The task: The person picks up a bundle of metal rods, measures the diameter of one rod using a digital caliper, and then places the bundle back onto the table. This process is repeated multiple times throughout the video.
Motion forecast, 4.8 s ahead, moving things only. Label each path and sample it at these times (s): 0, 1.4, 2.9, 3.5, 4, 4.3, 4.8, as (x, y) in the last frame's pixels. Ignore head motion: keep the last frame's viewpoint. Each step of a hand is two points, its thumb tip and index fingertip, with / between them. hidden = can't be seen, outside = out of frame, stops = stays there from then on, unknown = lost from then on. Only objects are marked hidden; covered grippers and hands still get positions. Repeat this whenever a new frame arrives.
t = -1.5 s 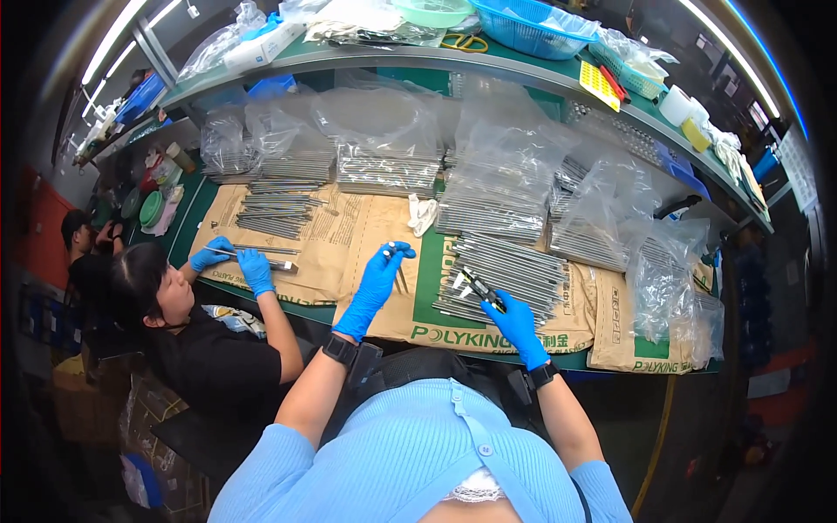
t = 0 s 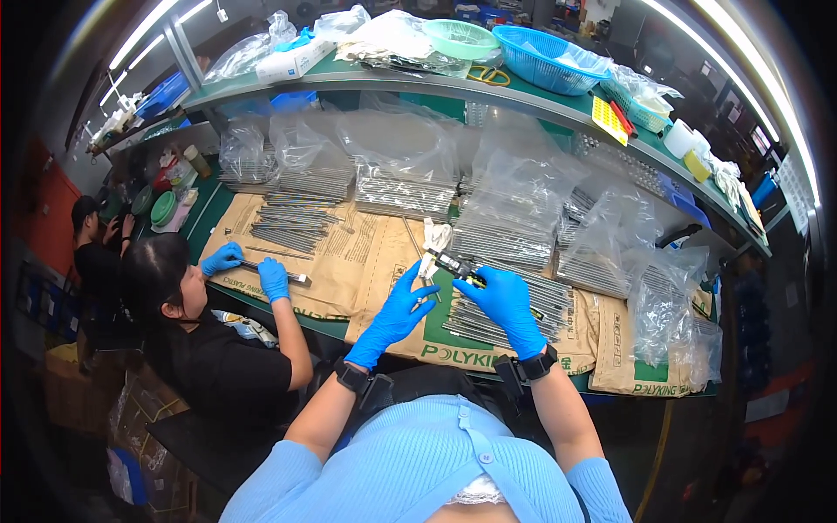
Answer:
digital caliper: (452, 265) (449, 275) (590, 325) (562, 321) (559, 329) (554, 324) (517, 307)
bundle of metal rods: (417, 299) (422, 292) (500, 276) hidden hidden hidden hidden
bundle of metal rods: (412, 238) (412, 238) (412, 238) (412, 238) (400, 245) (398, 252) (375, 263)
left hand: (429, 300)/(430, 285) (433, 292)/(428, 279) (508, 294)/(506, 294) (408, 271)/(410, 261) (420, 267)/(408, 265) (409, 261)/(412, 268) (383, 251)/(387, 246)
right hand: (457, 285)/(478, 283) (455, 294)/(479, 293) (587, 334)/(592, 347) (562, 333)/(570, 341) (559, 342)/(569, 351) (553, 337)/(562, 345) (518, 322)/(530, 328)

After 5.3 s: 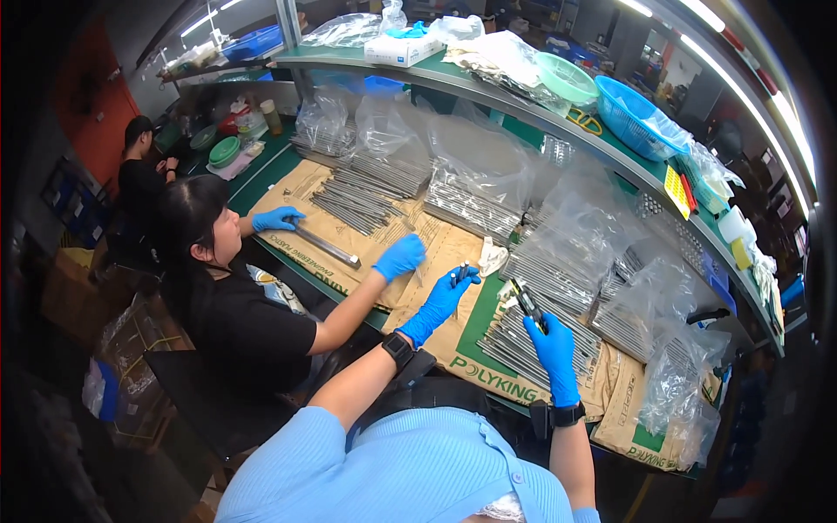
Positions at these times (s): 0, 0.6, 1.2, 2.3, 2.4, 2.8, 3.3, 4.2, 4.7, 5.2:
digital caliper: (528, 303) (503, 284) (503, 283) (508, 260) (502, 266) (498, 277) (501, 278) (496, 273) (507, 255) (490, 275)
bundle of metal rods: (458, 285) (465, 301) (467, 302) (469, 287) (464, 291) (465, 291) (469, 291) (465, 288) stops
left hand: (468, 277)/(473, 270) (475, 293)/(482, 285) (476, 298)/(483, 288) (479, 289)/(479, 268) (478, 289)/(478, 269) (478, 291)/(477, 277) (479, 293)/(476, 276) (476, 290)/(476, 275) (473, 293)/(480, 280) (474, 284)/(469, 271)
right hand: (525, 321)/(538, 326) (504, 301)/(521, 305) (503, 301)/(524, 307) (505, 281)/(524, 284) (506, 284)/(525, 286) (502, 294)/(522, 299) (501, 297)/(522, 300) (498, 293)/(520, 297) (507, 273)/(530, 278) (491, 294)/(513, 296)

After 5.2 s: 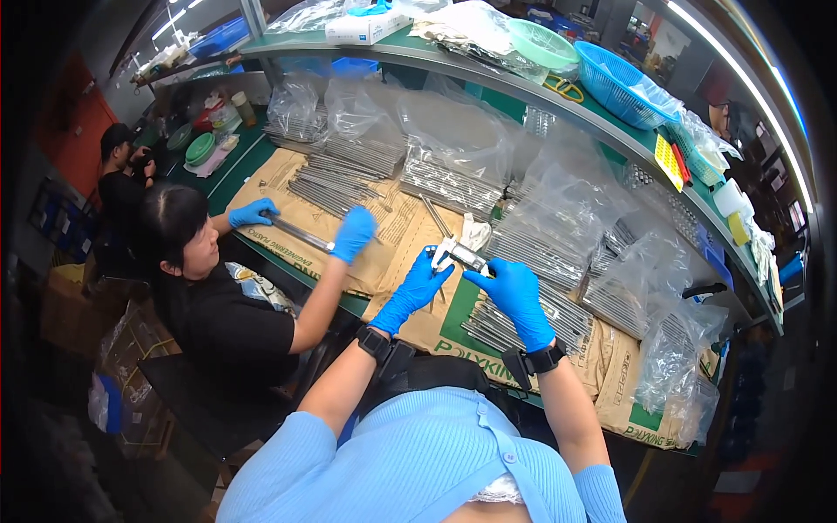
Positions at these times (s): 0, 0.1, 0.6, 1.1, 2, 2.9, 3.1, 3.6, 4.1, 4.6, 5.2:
digital caliper: (466, 256) (464, 257) (462, 257) (478, 245) (618, 325) (575, 335) (573, 344) (565, 329) (530, 310) (515, 280) (492, 251)
bundle of metal rods: (434, 273) (434, 274) (435, 275) (432, 272) (505, 290) hidden hidden hidden hidden hidden hidden
bundle of metal rods: (437, 221) (437, 221) (437, 221) (437, 221) (437, 221) (445, 233) (436, 231) (426, 243) (425, 257) (439, 280) (458, 289)
left hand: (451, 266)/(445, 252) (452, 270)/(444, 253) (452, 267)/(445, 253) (442, 281)/(441, 257) (517, 306)/(517, 305) (442, 241)/(427, 238) (437, 233)/(422, 233) (424, 240)/(423, 240) (438, 258)/(438, 255) (452, 271)/(452, 253) (453, 277)/(457, 267)
right hand: (467, 277)/(491, 277) (467, 277)/(492, 278) (465, 277)/(492, 279) (479, 268)/(506, 271) (612, 335)/(607, 347) (574, 346)/(574, 361) (574, 353)/(575, 367) (565, 339)/(570, 350) (530, 325)/(539, 338) (518, 298)/(530, 303) (497, 272)/(507, 261)

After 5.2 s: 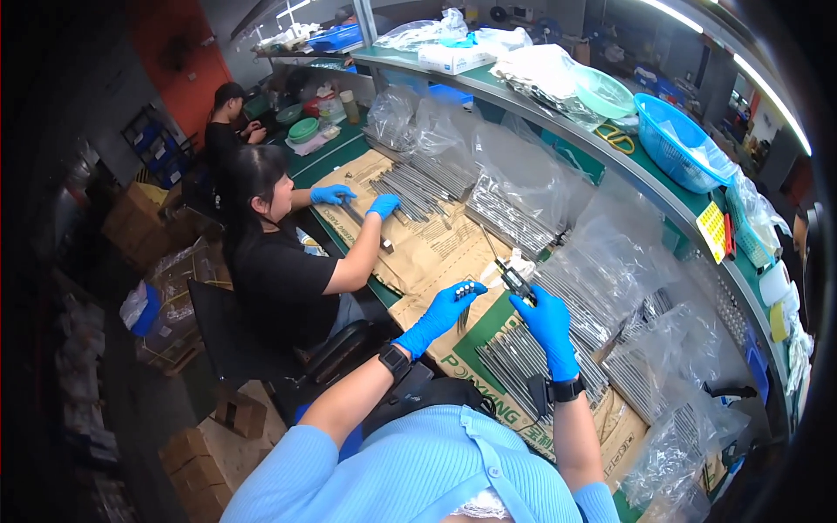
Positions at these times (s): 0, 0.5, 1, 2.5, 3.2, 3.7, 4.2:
digital caliper: (515, 281) (502, 279) (503, 279) (514, 258) (509, 274) (516, 281) (521, 279)
bundle of metal rods: (464, 299) (466, 296) (452, 300) (458, 282) (465, 279) (469, 282) (447, 282)
left hand: (474, 295)/(481, 287) (476, 292)/(484, 284) (460, 299)/(466, 287) (470, 294)/(480, 285) (476, 294)/(478, 278) (479, 299)/(484, 284) (460, 310)/(471, 292)
right hand: (512, 301)/(528, 295) (502, 295)/(521, 303) (503, 297)/(526, 304) (509, 279)/(520, 278) (505, 292)/(521, 290) (513, 301)/(524, 296) (512, 296)/(529, 292)

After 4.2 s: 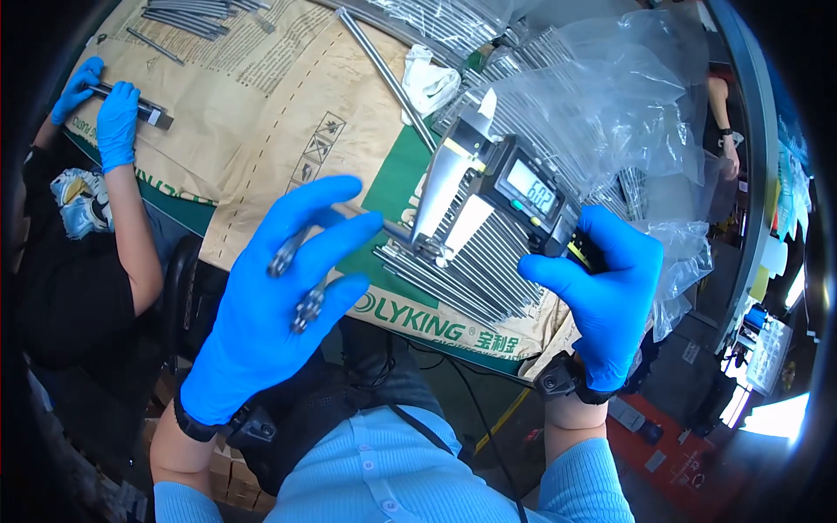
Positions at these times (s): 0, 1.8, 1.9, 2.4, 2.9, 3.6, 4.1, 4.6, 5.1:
digital caliper: (523, 190) (462, 224) (466, 224) (488, 209) (432, 219) (425, 249) (452, 243) (446, 169) (600, 293)
bundle of metal rods: (301, 281) (385, 262) (390, 262) (285, 315) (321, 290) (325, 246) (325, 226) (317, 187) (461, 195)
left hand: (356, 292)/(373, 236) (408, 279)/(408, 238) (407, 282)/(406, 242) (335, 316)/(354, 265) (364, 313)/(381, 257) (366, 265)/(361, 201) (352, 268)/(357, 199) (353, 231)/(370, 197) (499, 216)/(497, 214)
right hand: (512, 261)/(543, 226) (483, 270)/(523, 269) (484, 269)/(526, 272) (495, 273)/(538, 257) (439, 285)/(484, 264) (434, 307)/(465, 276) (459, 308)/(496, 278) (441, 232)/(483, 216) (594, 309)/(587, 311)

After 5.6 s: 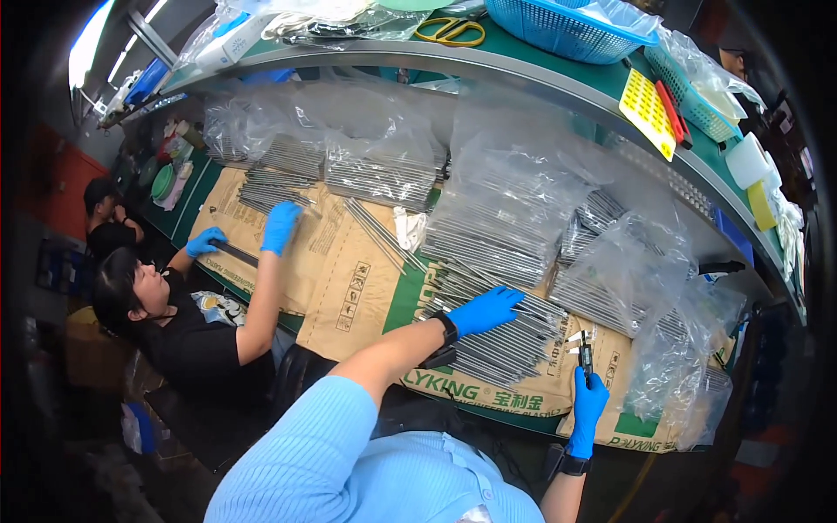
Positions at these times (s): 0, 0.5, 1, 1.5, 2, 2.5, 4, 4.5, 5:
digital caliper: (585, 357) (562, 356) (543, 378) (530, 375) (430, 290) (385, 274) (371, 278) (376, 259) (380, 262)
bundle of metal rods: (383, 235) (383, 235) (389, 239) (358, 252) (344, 304) (355, 313) (350, 310) (345, 322) (348, 304)
left hand: (511, 317)/(519, 305) (411, 279)/(416, 271) (382, 222)/(365, 224) (357, 222)/(359, 227) (338, 276)/(345, 267) (365, 295)/(374, 286) (362, 294)/(360, 275) (357, 310)/(360, 291) (369, 294)/(368, 275)
right hand: (579, 370)/(582, 380) (558, 369)/(564, 383) (539, 392)/(548, 403) (524, 391)/(538, 397) (432, 314)/(456, 310) (390, 298)/(420, 290) (377, 300)/(414, 293) (380, 284)/(417, 274) (380, 285)/(413, 276)

